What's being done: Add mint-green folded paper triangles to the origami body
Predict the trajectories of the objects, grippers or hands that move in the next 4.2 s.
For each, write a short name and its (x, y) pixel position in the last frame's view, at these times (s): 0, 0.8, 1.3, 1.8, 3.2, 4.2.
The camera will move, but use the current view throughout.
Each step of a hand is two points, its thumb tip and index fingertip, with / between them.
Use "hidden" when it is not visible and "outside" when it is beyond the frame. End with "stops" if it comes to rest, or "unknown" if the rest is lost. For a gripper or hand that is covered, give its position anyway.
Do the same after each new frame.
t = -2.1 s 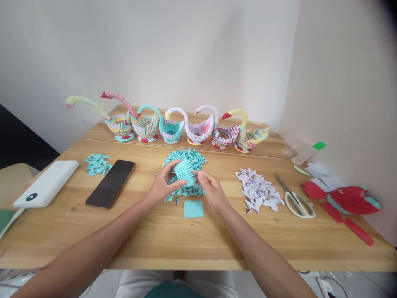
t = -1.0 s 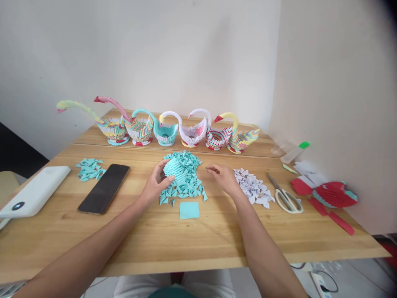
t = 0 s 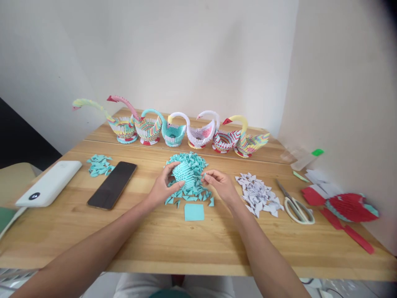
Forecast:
mint-green folded paper triangle: (203, 175) (201, 175) (200, 178) (199, 179) (197, 181) (195, 179)
right hand: (204, 175)/(202, 176) (203, 176)/(197, 177) (200, 178)/(198, 179) (200, 179)/(197, 178) (198, 183)/(197, 182) (194, 185)/(197, 176)

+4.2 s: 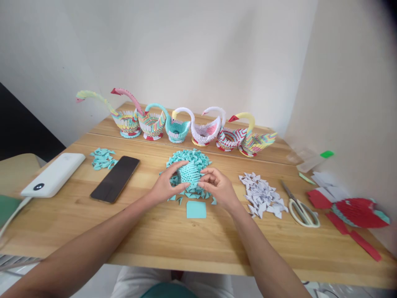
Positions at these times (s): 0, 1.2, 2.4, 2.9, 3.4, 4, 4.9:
mint-green origami body: (189, 175) (189, 172) (184, 167) stops
left hand: (189, 183)/(188, 163) (190, 180)/(186, 161) (184, 172)/(178, 156) stops
right hand: (198, 182)/(201, 173) (196, 179)/(196, 183) (213, 193)/(208, 193) (216, 185)/(211, 185) (211, 184)/(204, 183) (208, 184)/(203, 181) (215, 185)/(210, 185)

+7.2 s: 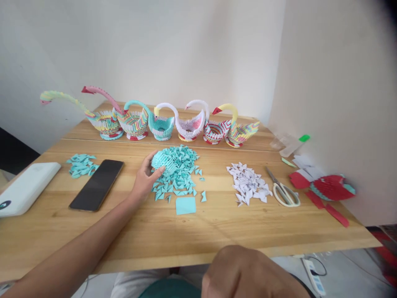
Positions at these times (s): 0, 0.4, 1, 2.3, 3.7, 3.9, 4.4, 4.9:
mint-green origami body: (163, 163) (163, 163) (163, 162) (144, 154) (171, 167) (173, 168) stops
left hand: (164, 166)/(157, 151) (164, 166)/(157, 151) (164, 166)/(158, 151) (143, 154)/(135, 144) (167, 166)/(164, 154) (169, 166)/(166, 155) stops

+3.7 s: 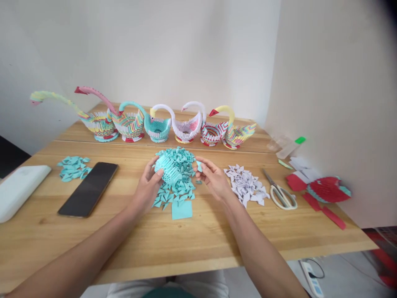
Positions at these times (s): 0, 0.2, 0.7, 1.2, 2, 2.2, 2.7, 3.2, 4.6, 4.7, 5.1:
mint-green origami body: (167, 170) (168, 170) (171, 172) (170, 173) (169, 171) (169, 171) (169, 171) (170, 171) (173, 173) stops
mint-green folded paper triangle: (199, 166) (198, 163) (199, 165) (197, 167) (199, 167) (199, 167) (202, 164) (195, 171) (191, 174) stops
left hand: (163, 168)/(159, 156) (164, 169)/(162, 157) (165, 171)/(164, 158) (165, 171)/(164, 158) (165, 171)/(163, 158) (165, 170)/(163, 158) (165, 170)/(163, 159) (165, 170)/(163, 159) (175, 178)/(169, 158) stops
right hand: (200, 165)/(197, 159) (199, 167)/(195, 161) (196, 168)/(196, 165) (193, 170)/(193, 166) (196, 168)/(194, 169) (195, 168)/(194, 170) (200, 164)/(196, 162) (196, 169)/(193, 173) (194, 172)/(194, 171) (194, 173)/(194, 172) (193, 175)/(194, 172)

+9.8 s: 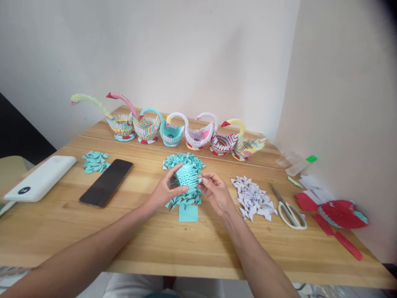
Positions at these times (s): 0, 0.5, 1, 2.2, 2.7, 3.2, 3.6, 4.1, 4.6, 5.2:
mint-green origami body: (187, 179) (187, 178) (187, 177) (186, 177) (185, 177) (184, 175) (186, 177) (185, 175) (183, 173) (182, 170)
left hand: (189, 187)/(183, 164) (188, 187)/(183, 164) (187, 183)/(182, 163) (186, 183)/(181, 164) (185, 182)/(181, 164) (185, 182)/(179, 163) (186, 184)/(181, 164) (184, 179)/(180, 162) (178, 173)/(176, 159) (184, 178)/(176, 158)
right hand: (204, 179)/(204, 177) (202, 180)/(203, 177) (202, 180)/(203, 177) (200, 180)/(201, 175) (199, 181)/(200, 176) (199, 178)/(194, 177) (195, 182)/(195, 186) (202, 177)/(194, 178) (214, 170)/(210, 168) (206, 181)/(205, 182)

